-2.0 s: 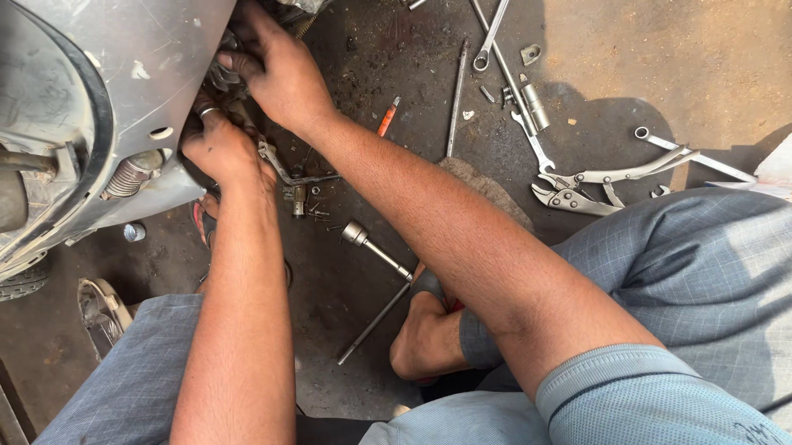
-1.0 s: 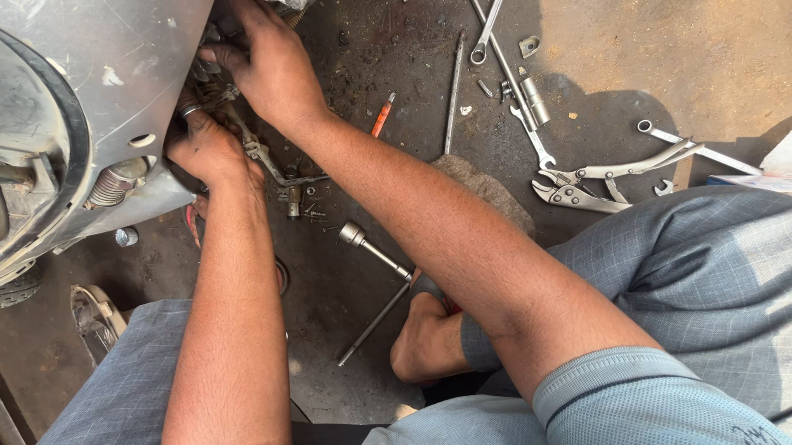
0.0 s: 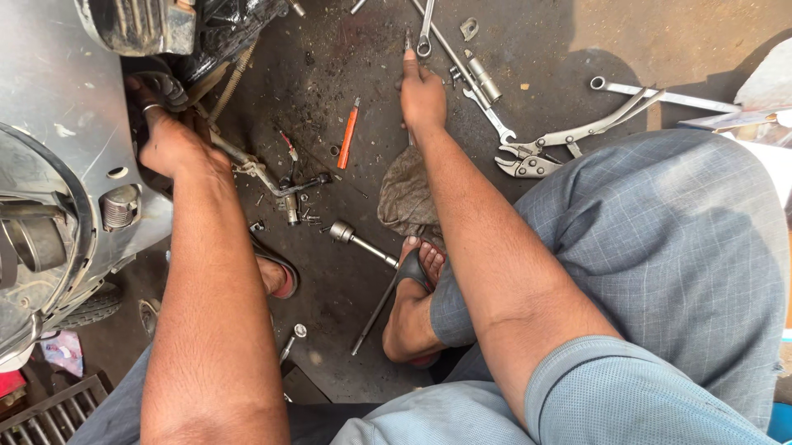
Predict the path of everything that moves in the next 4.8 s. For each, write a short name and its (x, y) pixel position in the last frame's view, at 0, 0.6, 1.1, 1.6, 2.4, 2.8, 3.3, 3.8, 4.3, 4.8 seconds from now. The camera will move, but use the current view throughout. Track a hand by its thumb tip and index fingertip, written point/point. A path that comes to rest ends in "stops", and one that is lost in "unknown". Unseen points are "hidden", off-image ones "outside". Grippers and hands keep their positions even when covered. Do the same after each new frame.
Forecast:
finned metal pulley plate: (161, 89) (160, 94) (151, 97) (151, 95) (150, 107) (149, 106) (150, 101) (155, 113) (193, 143) (155, 116)
left hand: (130, 78)/(140, 84) (125, 91)/(134, 96) (119, 94)/(139, 90) (108, 88)/(121, 87) (163, 81)/(168, 103) (156, 76)/(173, 90) (163, 82)/(166, 99) (179, 88)/(148, 109) (224, 124)/(158, 159) (171, 93)/(161, 118)
right hand: (408, 43)/(398, 78) (394, 59)/(391, 89) (398, 58)/(390, 92) (396, 57)/(388, 90) (399, 55)/(396, 84) (399, 58)/(395, 93) (399, 63)/(396, 95) stops

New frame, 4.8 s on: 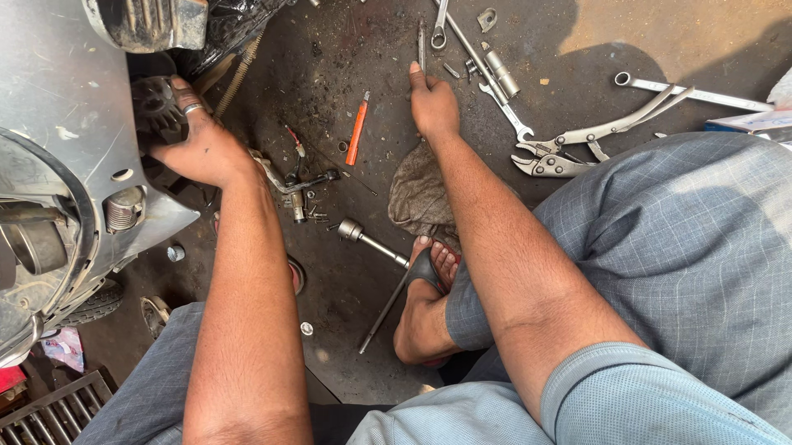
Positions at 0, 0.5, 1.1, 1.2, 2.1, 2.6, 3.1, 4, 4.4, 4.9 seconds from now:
finned metal pulley plate: (158, 108) (168, 98) (165, 88) (164, 87) (168, 89) (162, 88) (170, 89) (191, 97) stops
thick steel nut: hidden hidden hidden hidden hidden hidden (433, 97) (437, 112) stops
left hand: (175, 83)/(163, 109) (157, 86)/(182, 103) (144, 76)/(172, 83) (145, 75)/(176, 83) (152, 90)/(179, 86) (139, 92)/(157, 100) (141, 84)/(164, 90) (176, 131)/(163, 132) (180, 133)/(175, 128) (172, 137)/(163, 125)
right hand: (411, 56)/(408, 91) (412, 59)/(408, 91) (411, 60)/(406, 95) (410, 59)/(405, 94) (411, 56)/(409, 93) (410, 57)/(407, 94) (398, 91)/(420, 96) (183, 85)/(189, 60) (184, 85)/(193, 61) (193, 85)/(190, 62)

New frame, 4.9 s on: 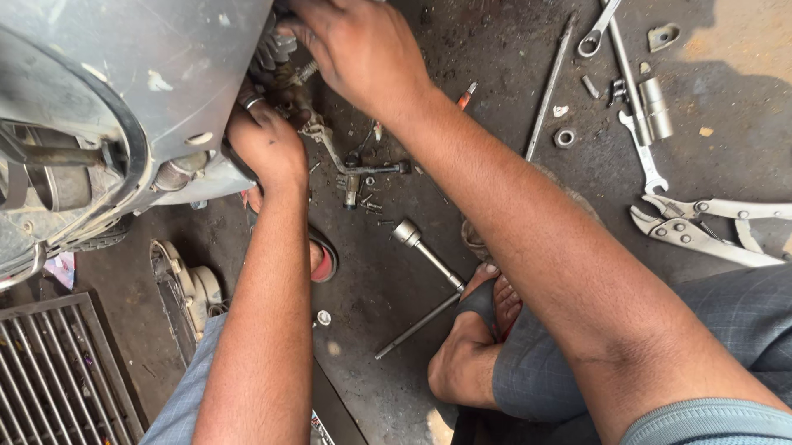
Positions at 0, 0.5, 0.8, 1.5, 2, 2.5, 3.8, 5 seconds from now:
socket with extension bar: (427, 253) (427, 253) (427, 253) (427, 253) (427, 253) (427, 253) (427, 253) (399, 192)
long steel wrench handle bar: (421, 323) (421, 323) (421, 323) (421, 323) (421, 323) (421, 323) (421, 323) (425, 365)
dirty brown rag: (478, 237) (478, 237) (478, 237) (478, 237) (478, 237) (478, 237) (634, 372) (561, 299)
left hand: (242, 86)/(233, 67) (246, 93)/(237, 78) (248, 99)/(242, 88) (242, 93)/(235, 85) (244, 83)/(264, 83) (251, 71)/(269, 73) (348, 270)/(322, 242) (410, 176)/(367, 146)
right hand: (291, 33)/(296, 3) (290, 39)/outside (293, 37)/(299, 8) (296, 31)/(307, 13) (297, 35)/(315, 5) (580, 128)/(573, 109) (647, 346)/(619, 259) (467, 355)/(447, 340)

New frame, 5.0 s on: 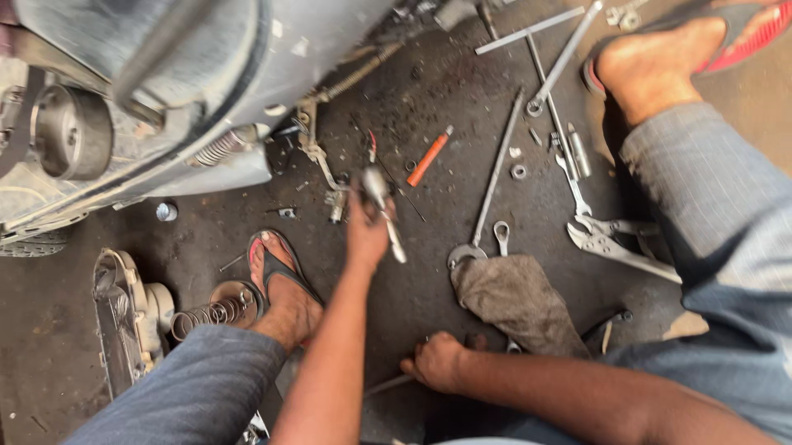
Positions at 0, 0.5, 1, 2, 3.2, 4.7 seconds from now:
socket with extension bar: (384, 210) (330, 135) (317, 121) (311, 121) (310, 118) (379, 211)
long steel wrench handle bar: (394, 382) (396, 368) (401, 356) (432, 170) (420, 155) (439, 292)
left hand: (392, 200)/(355, 172) (308, 121)/(325, 135) (291, 77)/(300, 110) (307, 81)/(304, 95) (311, 87)/(304, 93) (380, 226)/(363, 229)
right hand: (432, 373)/(412, 360) (415, 352)/(412, 344) (419, 344)/(413, 338) (433, 182)/(466, 144) (432, 176)/(463, 137) (453, 279)/(461, 268)

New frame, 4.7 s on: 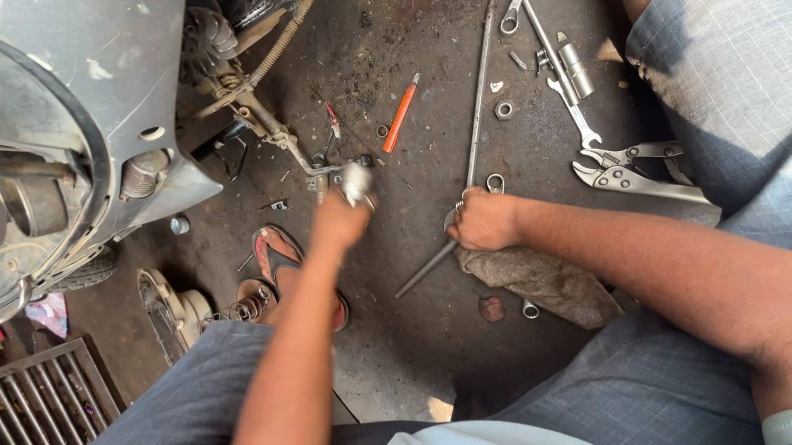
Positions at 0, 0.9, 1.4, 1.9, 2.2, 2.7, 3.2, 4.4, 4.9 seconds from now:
finned metal pulley plate: (204, 43) (216, 76) (407, 201) stops
socket with extension bar: (355, 185) (404, 255) stops
long steel wrench handle bar: (436, 260) (419, 249) stops
round toothed variator pulley: hidden hidden (201, 24) (211, 46) (211, 49) (208, 55) (215, 55) (455, 120) (471, 125)
left hand: (369, 197)/(355, 202) (231, 87)/(209, 93) (245, 124)/(256, 126) (191, 79)/(198, 56) (182, 77)/(190, 52) (169, 75)/(184, 48) (200, 91)/(208, 77) (488, 152)/(453, 67) (516, 158)/(459, 45)
right hand: (459, 237)/(466, 224) (234, 53)/(225, 16) (392, 191)/(393, 175) (210, 30)/(233, 24) (221, 34)/(224, 17) (211, 41)/(213, 29) (198, 65)/(202, 40) (460, 177)/(437, 112) (487, 187)/(456, 101)

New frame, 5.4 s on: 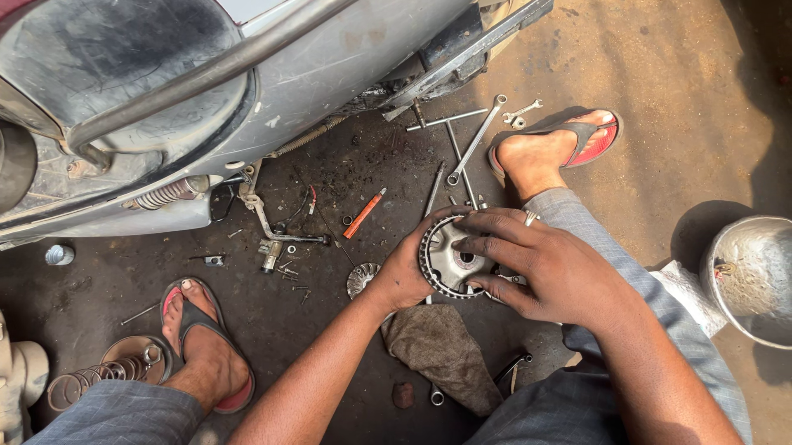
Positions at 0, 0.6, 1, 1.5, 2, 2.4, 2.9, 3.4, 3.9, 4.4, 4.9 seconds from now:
round toothed variator pulley: (460, 255) (453, 245) (436, 246) (496, 193) (479, 205) (473, 209) (465, 212) (463, 238) (455, 233) (531, 195) (546, 194)
short steel sleeve bushing: hidden hidden hidden (433, 221) (472, 219) (467, 222) (456, 222) (466, 259) (474, 287) (480, 309) hidden
left hand: (473, 286)/(467, 209) (460, 276)/(454, 209) (429, 268)/(430, 227) (449, 226)/(437, 210) (476, 241)/(468, 207) (463, 245)/(460, 213) (464, 245)/(441, 213) (429, 241)/(451, 197) (442, 256)/(436, 215) (486, 314)/(482, 294) (491, 370)/(497, 346)
right hand: (482, 289)/(464, 246) (468, 291)/(452, 238) (471, 274)/(439, 232) (510, 205)/(501, 186) (496, 213)/(483, 201) (487, 216)/(477, 200) (475, 221)/(468, 210) (475, 259)/(475, 220) (463, 266)/(468, 221) (529, 215)/(531, 188) (555, 209)/(550, 188)

